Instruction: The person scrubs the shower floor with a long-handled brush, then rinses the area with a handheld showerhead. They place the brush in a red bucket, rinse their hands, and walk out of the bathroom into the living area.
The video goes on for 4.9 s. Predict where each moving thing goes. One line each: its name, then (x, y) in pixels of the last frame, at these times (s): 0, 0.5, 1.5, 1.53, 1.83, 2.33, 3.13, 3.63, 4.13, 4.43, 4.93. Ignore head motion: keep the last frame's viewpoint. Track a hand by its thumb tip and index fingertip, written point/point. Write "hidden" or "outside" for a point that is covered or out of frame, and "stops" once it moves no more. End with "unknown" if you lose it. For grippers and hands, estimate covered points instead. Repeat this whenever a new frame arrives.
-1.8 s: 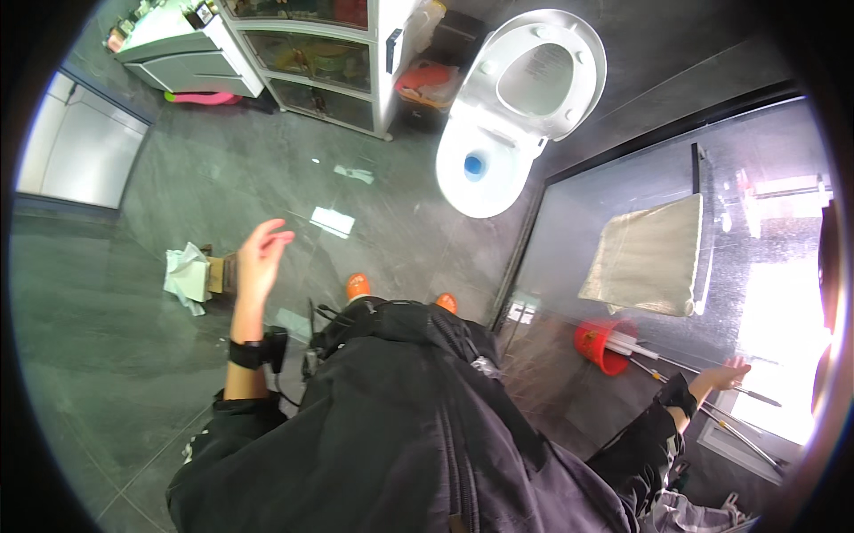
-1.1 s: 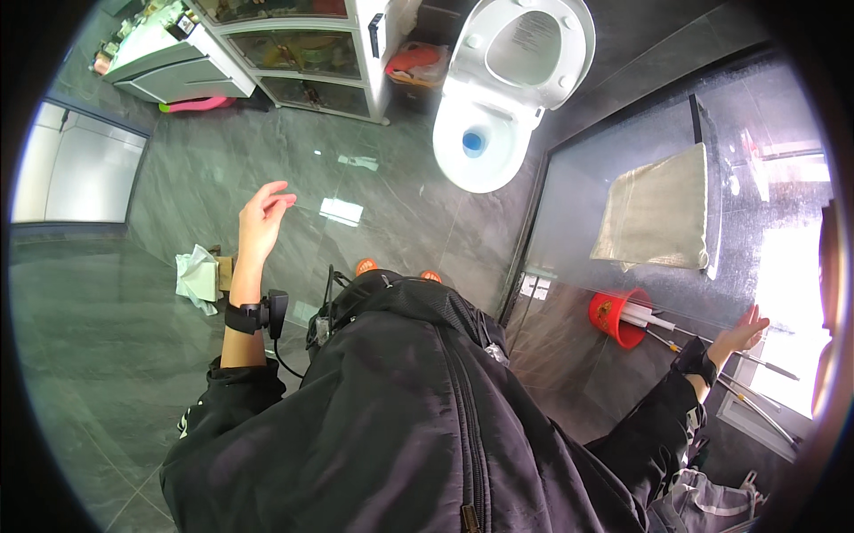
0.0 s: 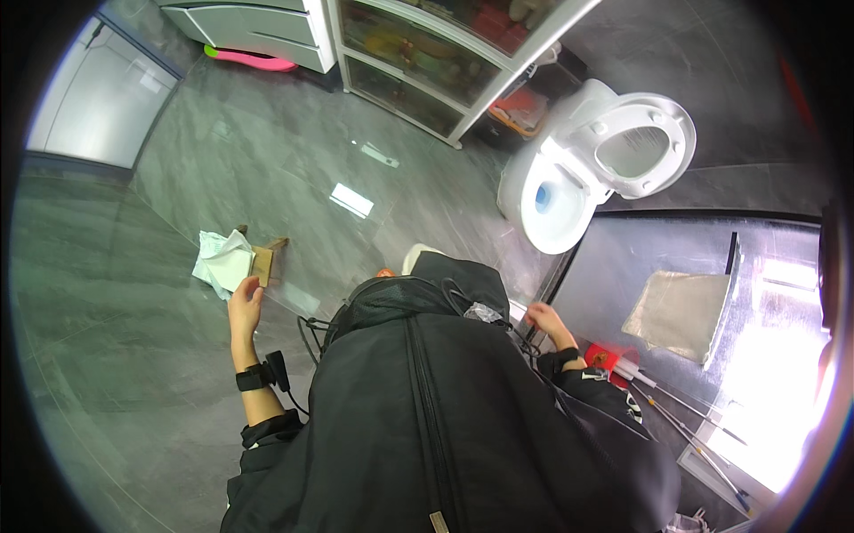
frosted glass door with black handle: (101, 96) (101, 96) (101, 96) (101, 96) (101, 96) (101, 96) hidden hidden hidden (42, 167) (45, 145)
left hand: (260, 290)/(255, 279) (227, 294)/(225, 291) (123, 123)/(123, 122) (120, 109)/(120, 107) (105, 75)/(105, 73) unknown
right hand: (527, 311)/(525, 311) (494, 199)/(493, 202) (357, 96)/(356, 99) (352, 92)/(351, 95) (273, 19)/(273, 21) outside unknown

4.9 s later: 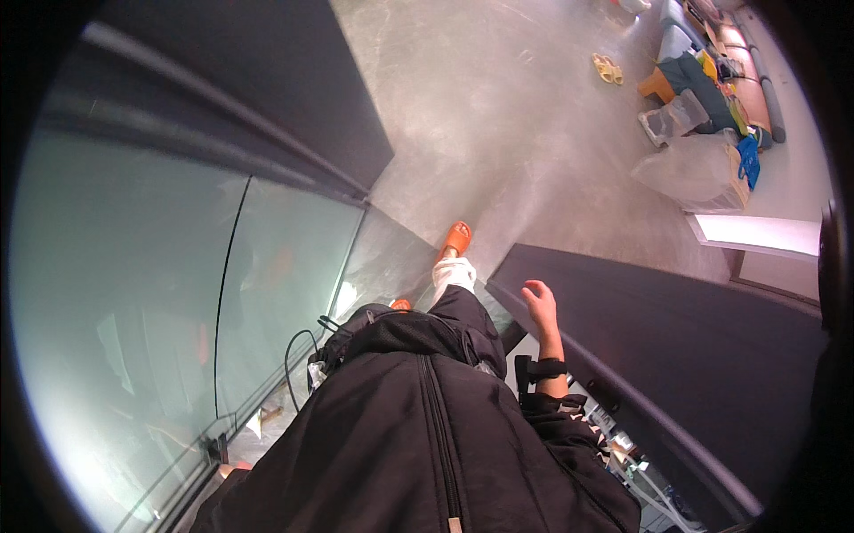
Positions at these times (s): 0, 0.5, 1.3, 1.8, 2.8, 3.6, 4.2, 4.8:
left hand: (213, 451)/(213, 454) (344, 266)/(343, 266) (438, 34)/(438, 37) outside outside outside outside outside
right hand: (525, 290)/(529, 283) (568, 108)/(566, 108) (620, 127)/(617, 130) outside/(608, 2) outside outside outside outside

